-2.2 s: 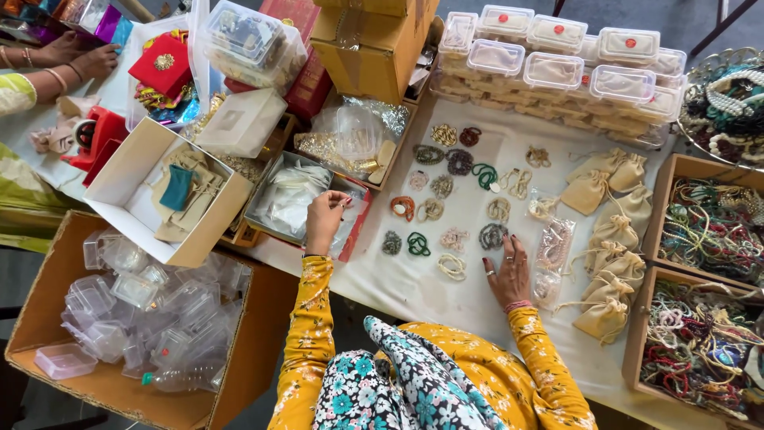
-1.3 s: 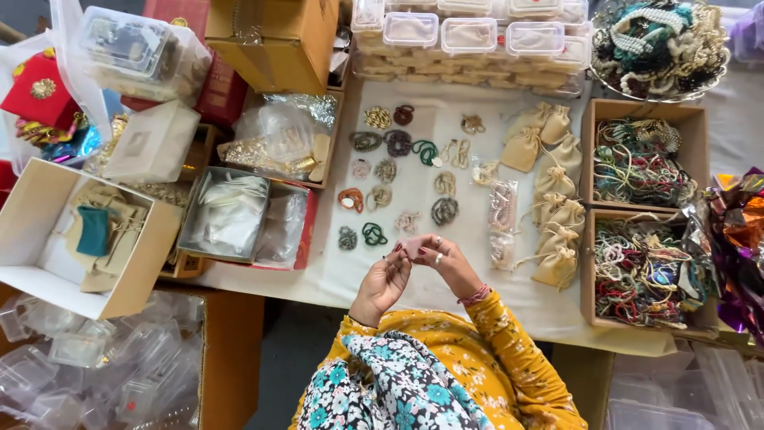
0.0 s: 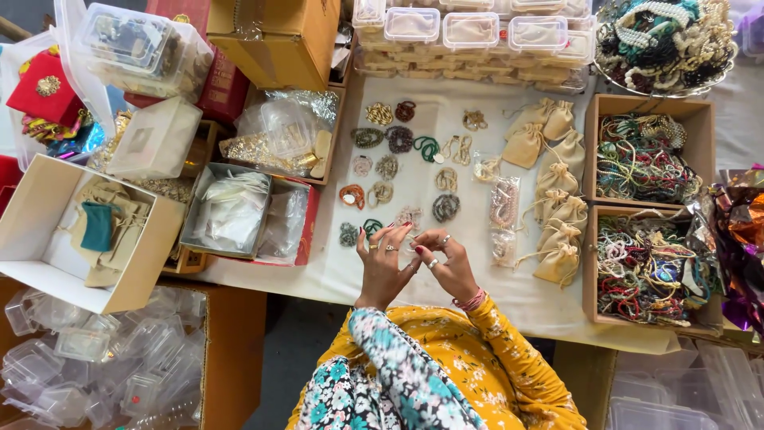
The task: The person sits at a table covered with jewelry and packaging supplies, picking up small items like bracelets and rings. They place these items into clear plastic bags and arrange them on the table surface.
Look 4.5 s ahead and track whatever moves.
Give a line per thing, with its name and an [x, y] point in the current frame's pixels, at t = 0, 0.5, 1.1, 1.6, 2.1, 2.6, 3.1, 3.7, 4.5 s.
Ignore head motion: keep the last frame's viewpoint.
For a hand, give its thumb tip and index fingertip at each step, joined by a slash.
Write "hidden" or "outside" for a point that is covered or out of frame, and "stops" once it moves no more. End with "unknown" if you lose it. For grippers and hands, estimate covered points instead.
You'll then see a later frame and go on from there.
small clear plastic bag: [407, 248] [409, 245] [412, 249] [420, 238] [437, 234] [436, 233] [441, 239] [441, 256] [428, 247]
left hand: [419, 258]/[407, 228] [420, 258]/[405, 225] [420, 258]/[408, 229] [438, 263]/[416, 227] [441, 227]/[436, 232] [435, 226]/[432, 233] [439, 235]/[436, 237] [446, 266]/[445, 233] [444, 256]/[428, 228]
right hand: [420, 250]/[420, 241] [417, 251]/[427, 229] [426, 244]/[433, 232] [436, 233]/[432, 231] [444, 230]/[445, 227] [445, 232]/[443, 227] [443, 244]/[440, 232] [439, 258]/[441, 249] [466, 234]/[467, 223]

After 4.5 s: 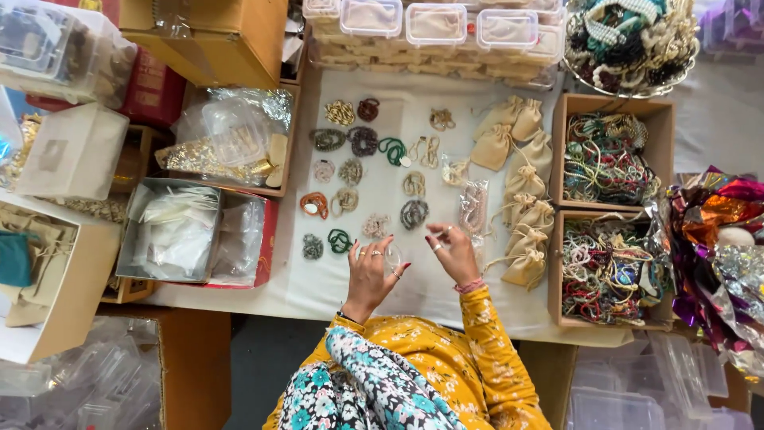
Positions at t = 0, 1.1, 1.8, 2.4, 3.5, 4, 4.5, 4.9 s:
gray beaded bracelet: [413, 214] [416, 258] [400, 271] [398, 280] [396, 281] [388, 286] [392, 263] [390, 265]
small clear plastic bag: [390, 257] [396, 260] [399, 267] [399, 274] [397, 277] [389, 282] [393, 260] [391, 263]
left hand: [407, 265]/[389, 237] [411, 276]/[390, 240] [414, 285]/[398, 247] [418, 292]/[393, 244] [386, 262]/[402, 265] [383, 265]/[398, 252] [394, 270]/[397, 261] [398, 273]/[401, 262]
right hand: [428, 239]/[430, 227] [422, 259]/[415, 250] [409, 266]/[411, 257] [405, 273]/[404, 269] [407, 275]/[400, 265] [399, 287]/[390, 276] [408, 266]/[406, 258] [410, 264]/[407, 260]

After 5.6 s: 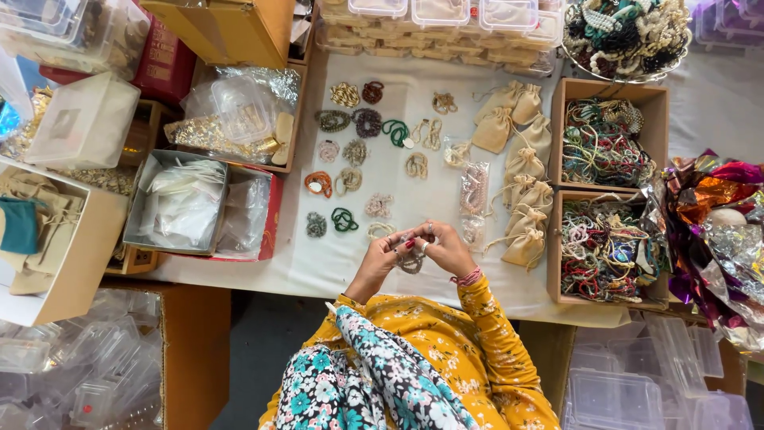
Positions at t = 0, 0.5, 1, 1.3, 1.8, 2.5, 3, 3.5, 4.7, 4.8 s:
gray beaded bracelet: [409, 258] [407, 244] [416, 236] [445, 199] stops
small clear plastic bag: [409, 254] [407, 240] [416, 233] [445, 197] stops
left hand: [408, 244]/[416, 233] [400, 234]/[405, 230] [401, 231]/[406, 228] [397, 234]/[402, 232] [394, 234]/[398, 230] [397, 241]/[402, 237] [396, 246]/[401, 242] [394, 247]/[399, 243] stops
right hand: [416, 241]/[411, 238] [437, 213]/[432, 209] [428, 219]/[425, 217] [456, 186]/[452, 182] [463, 156]/[457, 142] [460, 189]/[475, 163] [450, 183]/[471, 157] [429, 177]/[444, 148] [436, 180]/[448, 150] [430, 188]/[442, 159]

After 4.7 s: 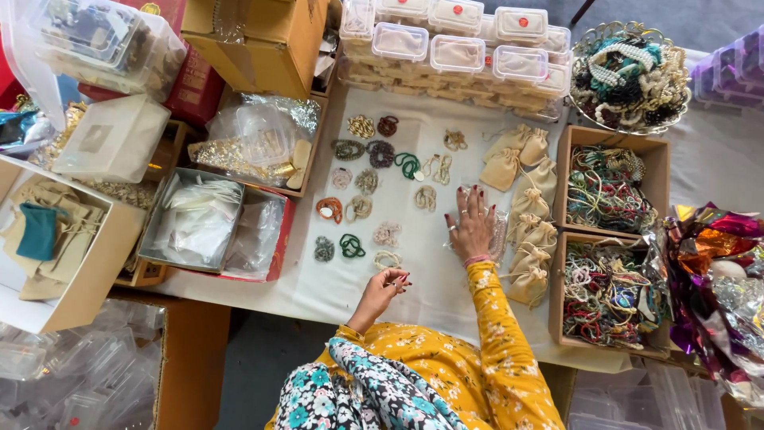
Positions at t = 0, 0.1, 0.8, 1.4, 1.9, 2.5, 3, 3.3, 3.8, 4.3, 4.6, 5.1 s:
small clear plastic bag: hidden hidden hidden hidden hidden [326, 206] [391, 241] [392, 242] [400, 233] [411, 223] stops
left hand: [401, 278]/[406, 275] [401, 274]/[406, 270] [294, 186]/[289, 180] [376, 180]/[358, 160] [259, 220]/[262, 203] [311, 206]/[316, 200] [382, 240]/[385, 228] [378, 244]/[379, 229] [370, 251]/[364, 230] [258, 218]/[262, 211] [267, 229]/[255, 216] [257, 223]/[255, 221]
right hand: [448, 215]/[460, 188] [442, 223]/[454, 196] [435, 222]/[431, 242] [425, 221]/[425, 240] [366, 268]/[362, 256] [397, 262]/[395, 247] [408, 246]/[404, 243] [409, 246]/[407, 244] [411, 242]/[416, 240] [423, 235]/[428, 234] stops

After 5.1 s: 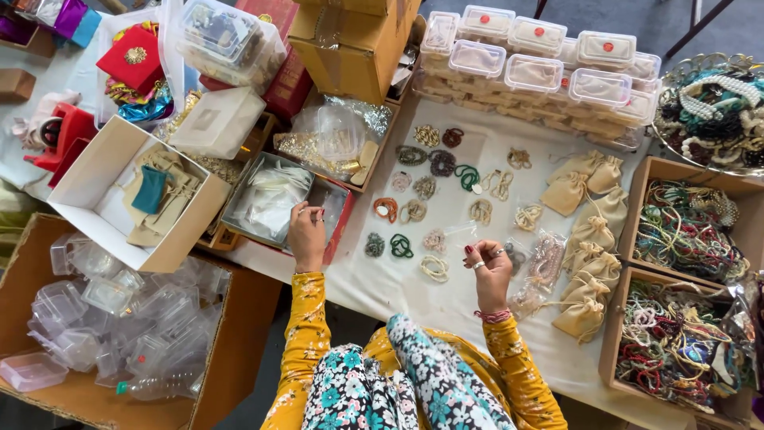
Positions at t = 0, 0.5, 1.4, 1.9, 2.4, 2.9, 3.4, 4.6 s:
small clear plastic bag: [462, 236] [464, 237] [476, 237] [467, 240] [465, 251] [467, 254] [467, 257] [457, 235]
beige beaded bracelet: [480, 211] [480, 211] [480, 211] [480, 211] [480, 211] [480, 211] [480, 211] [489, 229]
left hand: [318, 213]/[317, 210] [396, 226]/[399, 227] [460, 246]/[463, 247] [461, 244]/[458, 242] [460, 254]/[456, 246] [475, 279]/[472, 231] [474, 265]/[472, 235] [470, 246]/[457, 217]
right hand: [471, 249]/[475, 248] [477, 246]/[472, 241] [494, 247]/[491, 239] [477, 251]/[488, 236] [467, 259]/[470, 251] [471, 256]/[469, 250] [475, 253]/[466, 258] [491, 236]/[487, 223]

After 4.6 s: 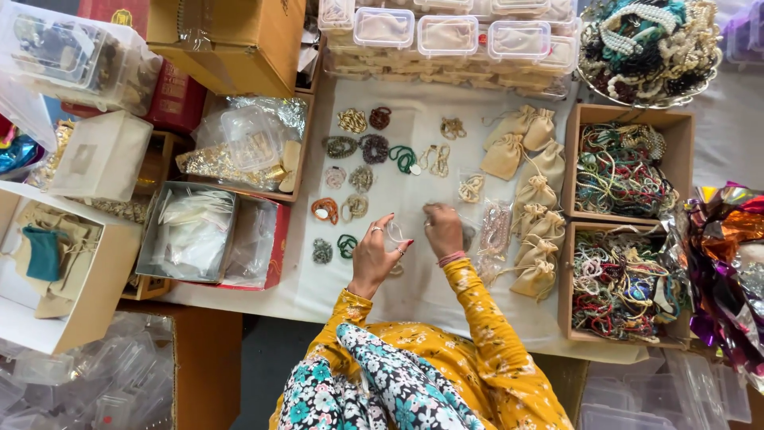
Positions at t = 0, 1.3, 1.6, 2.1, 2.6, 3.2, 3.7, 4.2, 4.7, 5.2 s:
small clear plastic bag: [394, 234] [401, 251] [404, 253] [403, 256] [403, 256] [402, 247] [399, 247] [388, 245] [394, 250] [398, 249]
beige beaded bracelet: [430, 209] [409, 247] [407, 253] [402, 257] [402, 258] [411, 247] [405, 251] [388, 248] [393, 252] [397, 252]
left hand: [410, 243]/[390, 215] [414, 261]/[399, 230] [415, 266]/[403, 233] [417, 266]/[407, 235] [415, 265]/[405, 235] [410, 262]/[384, 226] [394, 251]/[402, 253] [397, 248]/[399, 249] [400, 250]/[407, 245] [403, 251]/[409, 246]
right hand: [432, 219]/[425, 207] [417, 254]/[413, 245] [421, 255]/[411, 243] [411, 257]/[413, 240] [412, 258]/[412, 250] [423, 252]/[419, 244] [422, 248]/[419, 239] [409, 256]/[409, 241] [414, 254]/[414, 236] [412, 253]/[417, 243]

